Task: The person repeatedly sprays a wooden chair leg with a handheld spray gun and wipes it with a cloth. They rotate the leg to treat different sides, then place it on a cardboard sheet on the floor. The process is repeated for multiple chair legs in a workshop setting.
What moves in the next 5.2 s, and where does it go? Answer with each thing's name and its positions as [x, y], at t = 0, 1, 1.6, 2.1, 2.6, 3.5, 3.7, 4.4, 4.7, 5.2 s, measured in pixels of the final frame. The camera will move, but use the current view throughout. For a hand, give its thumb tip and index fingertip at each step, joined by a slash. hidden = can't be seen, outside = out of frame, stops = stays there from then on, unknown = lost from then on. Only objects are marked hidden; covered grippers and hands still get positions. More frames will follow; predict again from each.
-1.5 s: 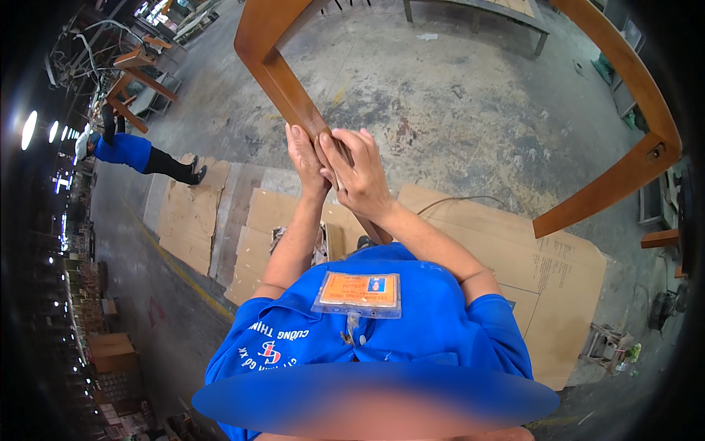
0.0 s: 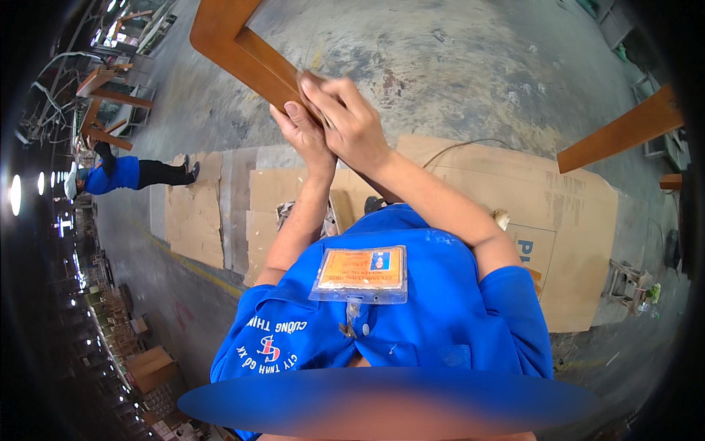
L-shaped wooden chair leg: [245, 61] [246, 62] [251, 52] [265, 49] [268, 43] [277, 36] [280, 34] [283, 32] [282, 36] [334, 8]
folded sanding cloth: [310, 97] [307, 90] [302, 79] [337, 96] [335, 87] [336, 68] [323, 46] [350, 74] [345, 82] [391, 71]
left hand: [286, 103]/[293, 87] [287, 105]/[286, 88] [296, 96]/[292, 83] [308, 94]/[308, 82] [311, 90]/[311, 78] [324, 85]/[313, 69] [336, 86]/[315, 69] [334, 88]/[316, 69] [332, 85]/[312, 66] [381, 96]/[356, 69]
right hand: [310, 106]/[306, 84] [302, 112]/[299, 87] [303, 104]/[304, 71] [322, 109]/[325, 78] [324, 100]/[325, 70] [332, 82]/[330, 59] [321, 70]/[320, 46] [341, 85]/[341, 61] [354, 100]/[345, 80] [377, 74]/[383, 46]

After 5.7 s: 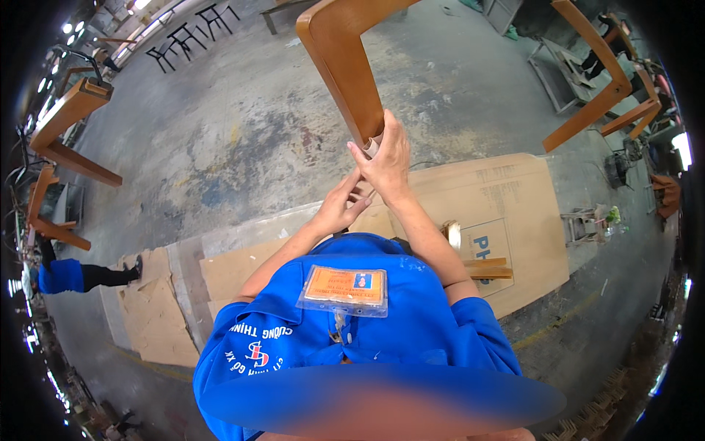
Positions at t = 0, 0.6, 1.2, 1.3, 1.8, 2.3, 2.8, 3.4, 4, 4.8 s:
L-shaped wooden chair leg: [344, 72] [334, 42] [361, 38] [384, 42] [518, 103] [507, 115] [500, 105] [457, 75] [424, 52] [490, 80]
folded sanding cloth: [372, 147] [349, 109] [373, 99] [395, 105] [470, 176] [455, 197] [453, 179] [407, 151] [405, 126] [415, 105]
black long-nozzle spray gun: hidden hidden [239, 236] [222, 225] [326, 202] [336, 106] [326, 193] [306, 196] [351, 209] [376, 247]
left hand: [366, 202]/[363, 166] [273, 260]/[276, 250] [243, 250]/[246, 242] [224, 231]/[226, 219] [331, 219]/[344, 208] [337, 118]/[334, 124] [336, 206]/[331, 207] [319, 208]/[320, 203] [371, 220]/[353, 211] [383, 259]/[392, 240]
right hand: [349, 148]/[383, 109] [335, 109]/[367, 80] [354, 99]/[387, 70] [377, 107]/[404, 77] [464, 154]/[474, 125] [451, 180]/[454, 143] [448, 165]/[450, 130] [397, 132]/[403, 98] [396, 102]/[415, 83] [398, 47]/[382, 20]

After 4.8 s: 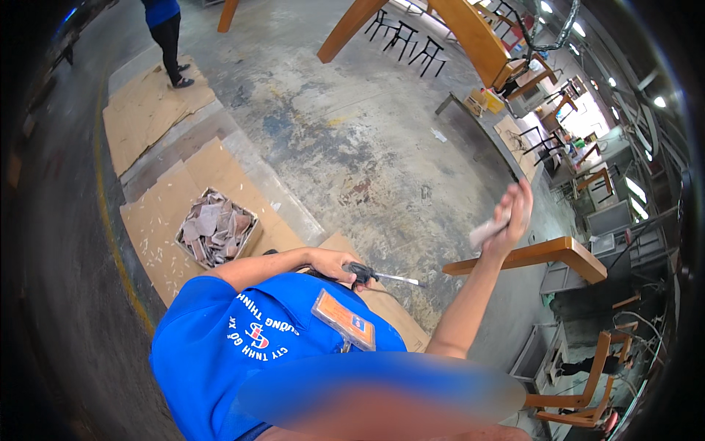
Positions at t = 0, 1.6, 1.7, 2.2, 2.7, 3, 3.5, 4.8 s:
L-shaped wooden chair leg: [366, 11] [419, 1] outside outside outside outside [328, 3] [486, 80]
folded sanding cloth: [487, 230] [407, 69] [399, 65] [423, 101] [405, 96] [399, 105] [404, 119] [442, 187]
black long-nozzle spray gun: [360, 271] [280, 179] [262, 157] [286, 125] [261, 161] [258, 159] [257, 137] [332, 237]
left hand: [358, 281]/[369, 282] [285, 182]/[291, 183] [267, 154]/[271, 162] [292, 120]/[287, 132] [267, 163]/[267, 168] [265, 158]/[266, 163] [265, 137]/[263, 145] [334, 257]/[349, 231]
right hand: [517, 196]/[524, 180] [411, 40]/[420, 38] [396, 36]/[405, 33] [425, 60]/[422, 61] [417, 53]/[428, 57] [415, 60]/[420, 64] [425, 71]/[428, 76] [428, 138]/[478, 125]

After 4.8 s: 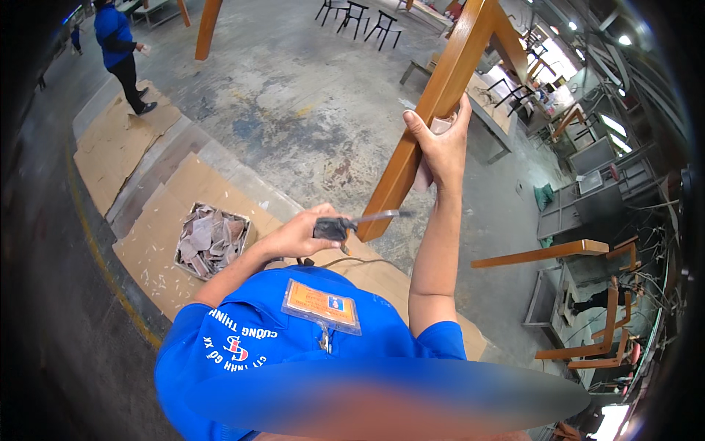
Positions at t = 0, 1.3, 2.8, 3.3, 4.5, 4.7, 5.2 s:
L-shaped wooden chair leg: [463, 55] [524, 107] [540, 145] [553, 196] [557, 186] [565, 201] [573, 219]
folded sanding cloth: [430, 160] [477, 197] [475, 232] [520, 277] [554, 278] [554, 289] [550, 296]
black long-nozzle spray gun: [333, 228] [394, 114] [247, 202] [247, 202] [251, 212] [262, 213] hidden
left hand: [339, 247]/[347, 219] [398, 128]/[381, 135] [248, 214]/[257, 207] [243, 217]/[259, 210] [249, 220]/[255, 216] [262, 223]/[271, 218] [401, 160]/[412, 157]
right hand: [408, 115]/[453, 94] [476, 159]/[478, 142] [502, 180]/[496, 170] [579, 218]/[539, 182] [593, 229]/[551, 191] [593, 240]/[556, 200] [593, 254]/[566, 216]

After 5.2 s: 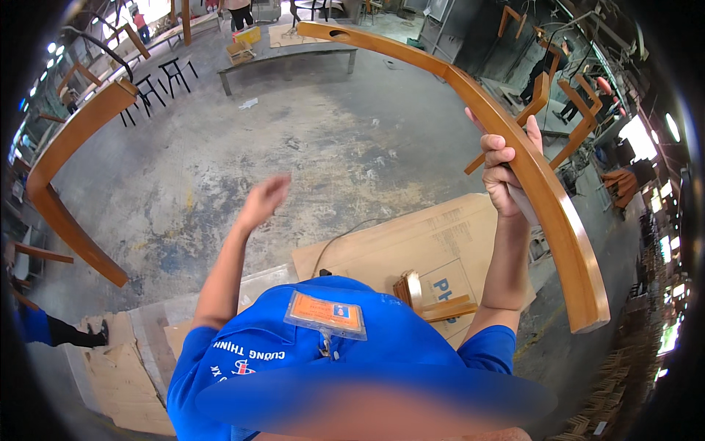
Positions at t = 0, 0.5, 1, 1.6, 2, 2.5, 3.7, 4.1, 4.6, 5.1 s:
L-shaped wooden chair leg: [483, 105] [549, 118] [517, 72] [477, 49] [485, 69] [502, 68] [521, 61] [534, 64] [545, 63] [520, 60]
folded sanding cloth: [523, 204] [521, 209] [518, 213] hidden hidden hidden outside [465, 22] [473, 28] [488, 49]
left hand: [283, 195]/[288, 180] [350, 38]/[339, 43] [347, 22]/[334, 21] [445, 33]/[464, 3] [417, 22]/outside [457, 38]/[466, 16] [457, 12]/[473, 3] [477, 26]/[491, 25] [462, 34]/[490, 29] [457, 42]/[480, 35]
right hand: [532, 118]/[473, 110] [532, 135]/[487, 124] [492, 180]/[490, 153] [456, 116]/[462, 95] [473, 134]/[470, 115] [461, 136]/[457, 119] [481, 74]/[497, 55] [492, 94]/[493, 84] [511, 109]/[510, 97] [516, 113]/[515, 100]

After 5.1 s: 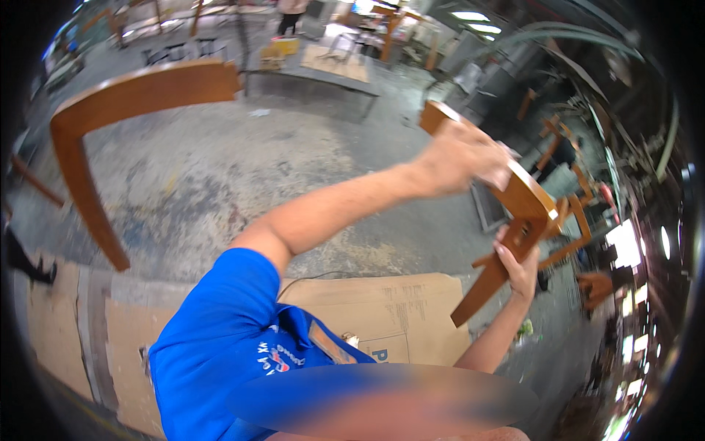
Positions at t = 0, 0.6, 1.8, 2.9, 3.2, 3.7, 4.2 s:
L-shaped wooden chair leg: [522, 237] [488, 246] [495, 268] hidden hidden [491, 244] [491, 244]
L-shaped wooden chair leg: [73, 163] [73, 163] [73, 163] [73, 163] [158, 134] [185, 146] [198, 122]
folded sanding cloth: [498, 171] [503, 147] [402, 202] [210, 341] [196, 374] [172, 348] [129, 167]
left hand: [467, 151]/[496, 152] [500, 172]/[522, 171] [422, 216]/[423, 196] [216, 348]/[215, 346] [203, 377]/[201, 375] [176, 347]/[174, 342] [149, 195]/[109, 161]
right hand: [499, 248]/[505, 232] [495, 227]/[504, 211] [428, 205]/[412, 189] [180, 204]/[184, 171] [132, 198]/[140, 181] [166, 227]/[170, 207] [159, 246]/[165, 225]

